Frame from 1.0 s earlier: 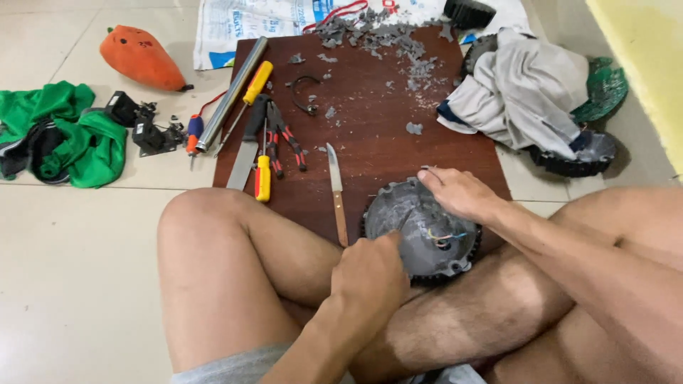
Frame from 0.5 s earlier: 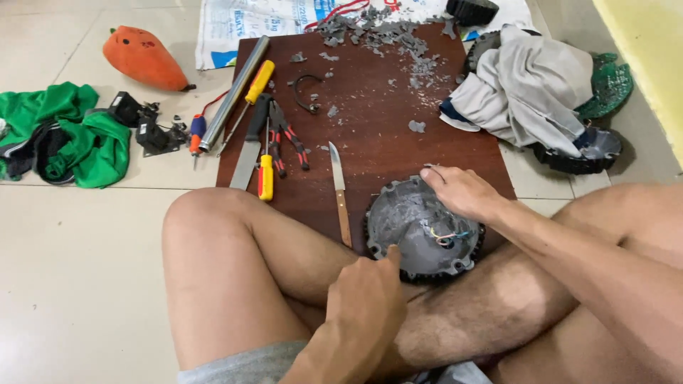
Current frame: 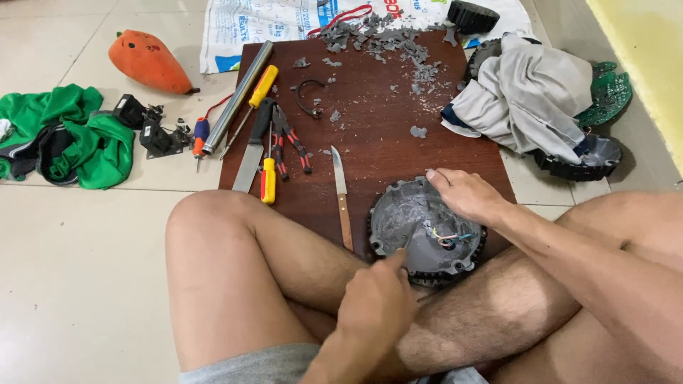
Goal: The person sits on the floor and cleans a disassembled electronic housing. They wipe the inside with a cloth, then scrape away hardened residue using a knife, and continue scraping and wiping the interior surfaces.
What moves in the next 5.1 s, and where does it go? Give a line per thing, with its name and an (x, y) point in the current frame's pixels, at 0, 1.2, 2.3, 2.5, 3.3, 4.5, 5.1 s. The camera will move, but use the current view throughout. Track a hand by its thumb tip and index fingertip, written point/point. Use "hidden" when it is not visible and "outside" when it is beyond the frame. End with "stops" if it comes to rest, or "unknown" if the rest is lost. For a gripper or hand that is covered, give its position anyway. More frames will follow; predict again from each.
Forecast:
left hand: (392, 287)/(397, 258) (406, 274)/(398, 261) (396, 278)/(396, 257) (394, 274)/(396, 254) (393, 279)/(393, 251) (404, 286)/(403, 243) (399, 289)/(400, 247)

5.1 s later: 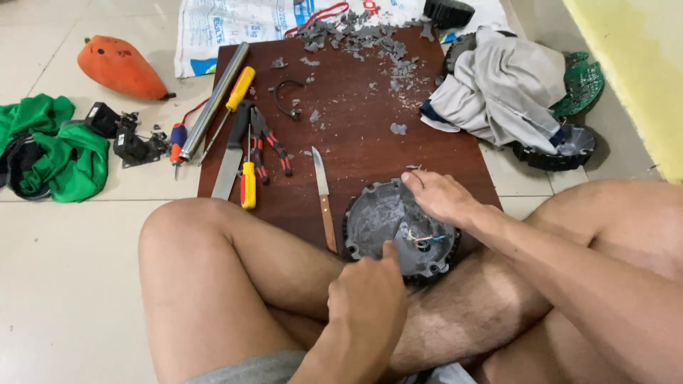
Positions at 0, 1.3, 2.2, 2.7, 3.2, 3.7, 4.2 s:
thin metal scraping tool: (395, 234) (401, 225) (363, 228) (355, 228) (366, 222) (372, 217) (374, 231)
left hand: (384, 289)/(383, 246) (386, 280)/(387, 239) (334, 265)/(345, 248) (337, 250)/(341, 245) (357, 244)/(352, 239) (366, 254)/(360, 240) (365, 264)/(366, 255)

